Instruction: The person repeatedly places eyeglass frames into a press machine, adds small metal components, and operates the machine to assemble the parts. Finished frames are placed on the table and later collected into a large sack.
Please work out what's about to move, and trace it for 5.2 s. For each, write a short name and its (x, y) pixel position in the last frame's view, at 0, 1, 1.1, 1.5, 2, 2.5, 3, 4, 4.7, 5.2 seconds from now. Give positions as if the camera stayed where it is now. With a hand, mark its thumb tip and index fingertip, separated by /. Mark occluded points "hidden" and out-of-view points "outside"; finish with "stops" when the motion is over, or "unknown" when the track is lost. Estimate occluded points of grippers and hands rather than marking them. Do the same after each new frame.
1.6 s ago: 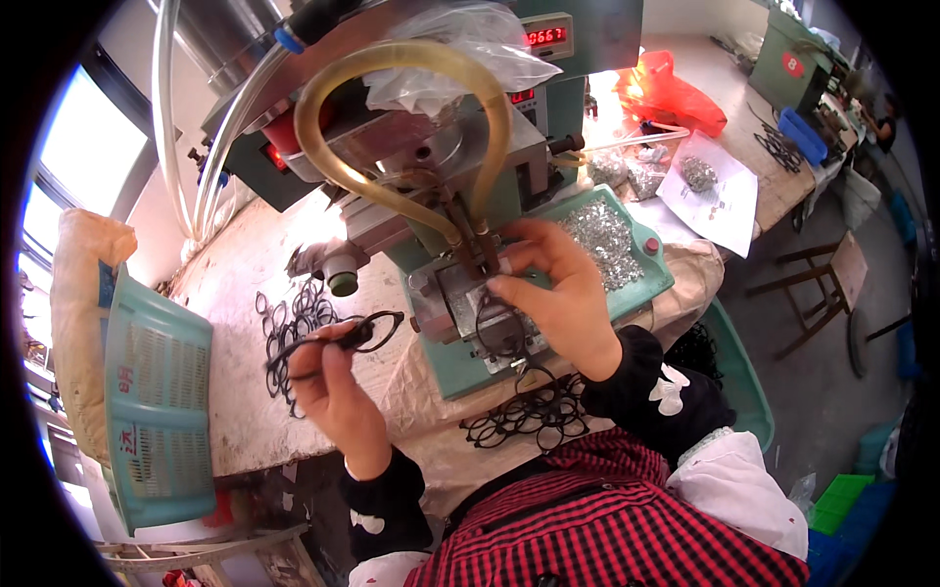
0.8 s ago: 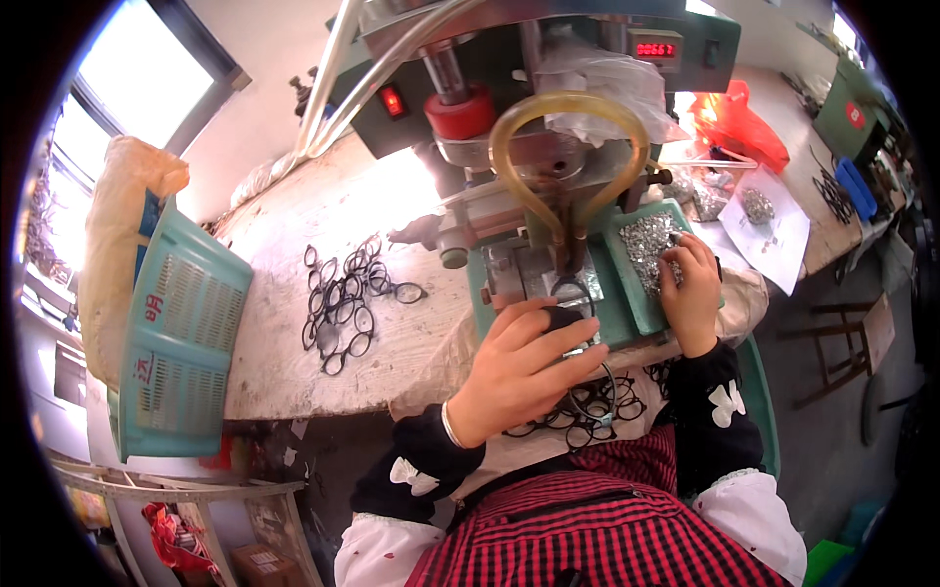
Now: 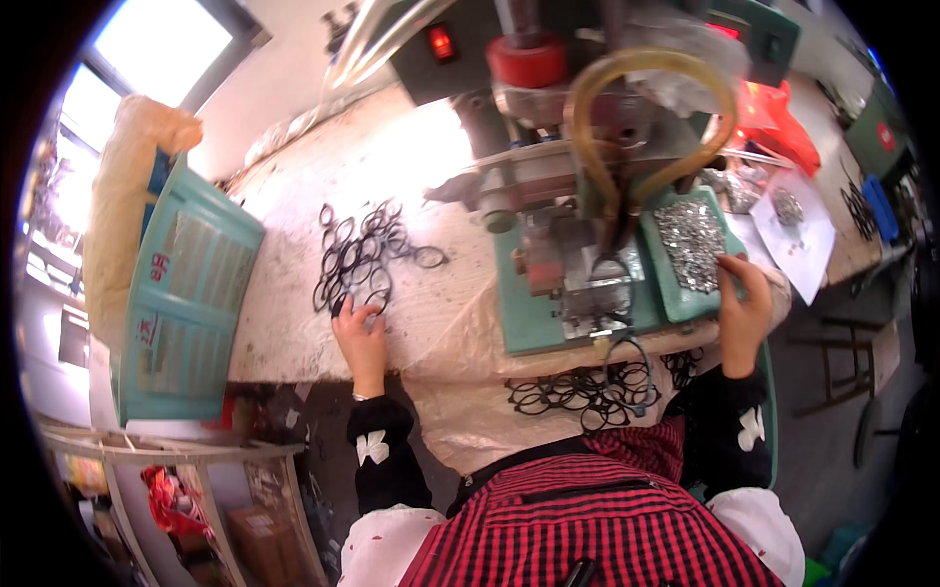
white paper sheet: (795, 230) (795, 230) (795, 230) (795, 230) (795, 230) (795, 230) (795, 230) (798, 214) (779, 218) (799, 233)
black eyeglass frame: (367, 305) (475, 342) (539, 378) hidden hidden hidden hidden hidden hidden hidden
thin dark eyeglass frame: hidden hidden hidden hidden hidden hidden hidden (800, 267) (800, 267) (786, 175)
left hand: (378, 318)/(375, 311) (454, 346)/(470, 342) (520, 391)/(533, 387) (407, 290)/(405, 270) (372, 305)/(379, 299) (385, 291)/(364, 281) (368, 291)/(360, 292) (356, 273)/(353, 276) (354, 281)/(358, 288) (344, 289)/(353, 287)
right hand: (724, 271)/(725, 260) (638, 271)/(645, 217) (653, 306)/(664, 250) (756, 303)/(755, 300) (766, 202)/(760, 205) (740, 215)/(738, 217) (799, 292)/(796, 259) (829, 237)/(821, 261) (821, 229)/(823, 234) (801, 186)/(804, 188)

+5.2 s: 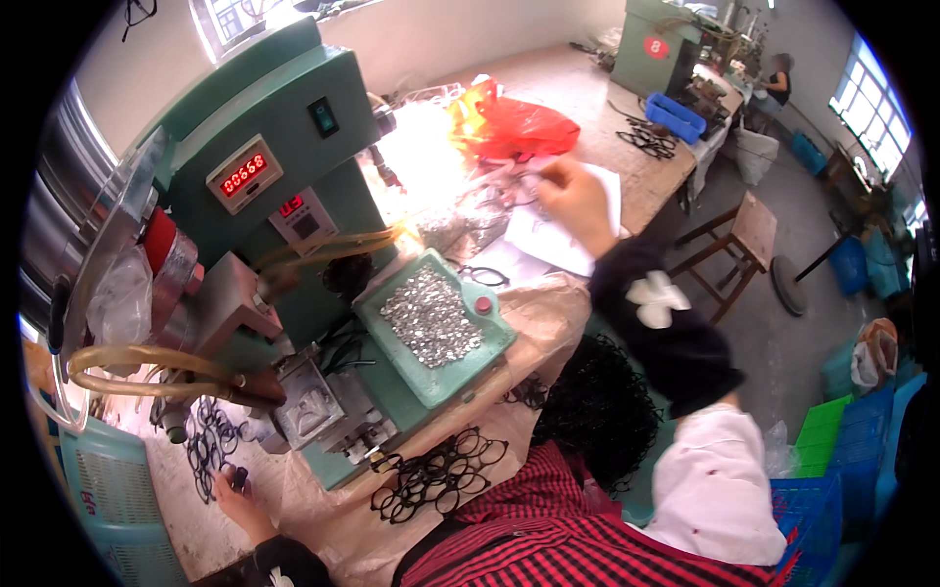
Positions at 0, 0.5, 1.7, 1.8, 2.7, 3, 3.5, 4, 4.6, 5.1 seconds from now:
bunch of black eyeglass frames: (210, 440) (210, 440) (210, 440) (210, 440) (210, 440) (210, 440) (205, 456) (195, 440) (137, 400) (99, 427)
bunch of black eyeglass frames: (438, 474) (438, 474) (504, 452) (552, 429) hidden hidden hidden hidden hidden hidden
thin dark eyeglass frame: (514, 182) (503, 262) (508, 262) (508, 262) (508, 262) (508, 262) hidden hidden hidden hidden
left hand: (215, 475)/(222, 470) (219, 491)/(222, 480) (230, 428)/(218, 422) (235, 441)/(221, 432) (287, 512)/(283, 505) (258, 487)/(253, 484) (267, 446)/(221, 436) (236, 473)/(186, 455) (168, 421)/(142, 413) (141, 453)/(134, 444)
right hand: (535, 182)/(542, 180) (514, 271)/(512, 251) (499, 466)/(494, 451) (555, 446)/(557, 430) (548, 446)/(545, 447) (583, 419)/(594, 414) (415, 527)/(395, 520) (216, 406)/(219, 369) (153, 377)/(159, 355) (94, 345)/(96, 335)

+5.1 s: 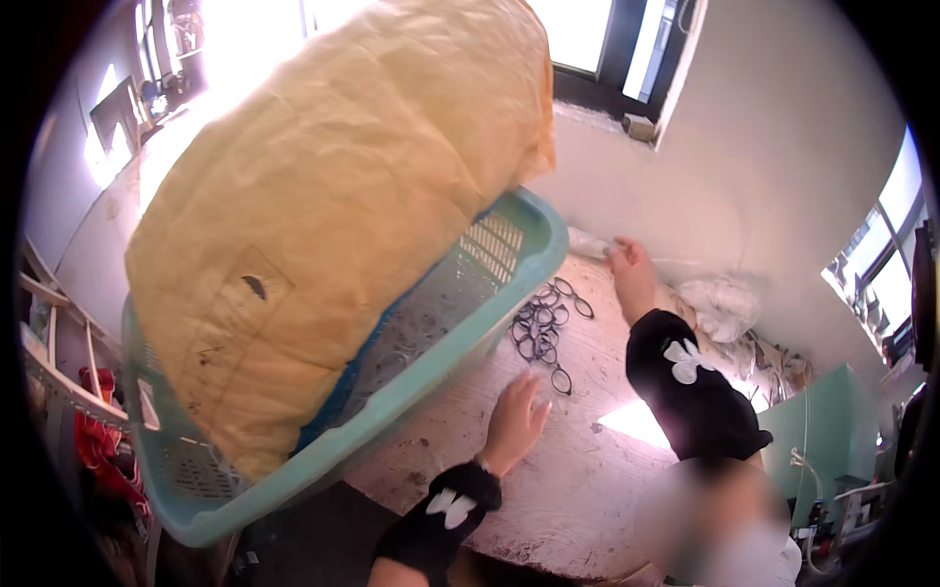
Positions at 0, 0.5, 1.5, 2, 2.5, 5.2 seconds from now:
large tan sack with blue stripe: (338, 220) (295, 199) (250, 476) hidden (786, 465) (756, 279)
left hand: (548, 404)/(538, 378) (250, 452)/(231, 431) (91, 453)/(61, 340) (879, 410)/(921, 288) (872, 274)/(853, 263) (706, 394)/(736, 361)
right hand: (608, 251)/(610, 242) (537, 52)/(585, 72) unknown

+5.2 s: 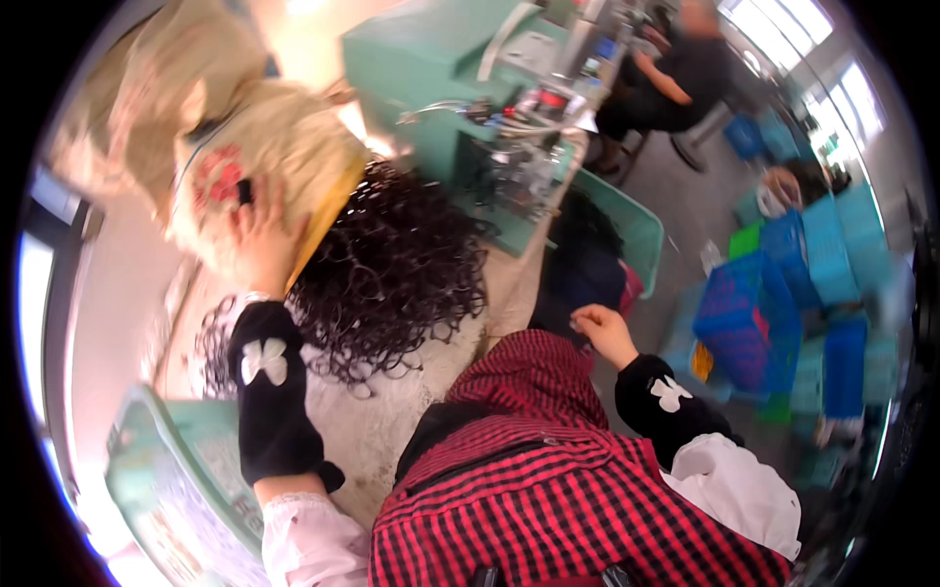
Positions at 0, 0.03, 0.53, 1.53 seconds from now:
large tan sack with blue stripe: (213, 139) (214, 135) (244, 142) (363, 163)
left hand: (308, 216)/(285, 175) (305, 213)/(284, 172) (301, 198)/(286, 162) (555, 333)/(544, 324)
right hand: (578, 312)/(573, 310) (587, 329)/(583, 327) (603, 424)/(603, 425) (650, 345)/(647, 346)

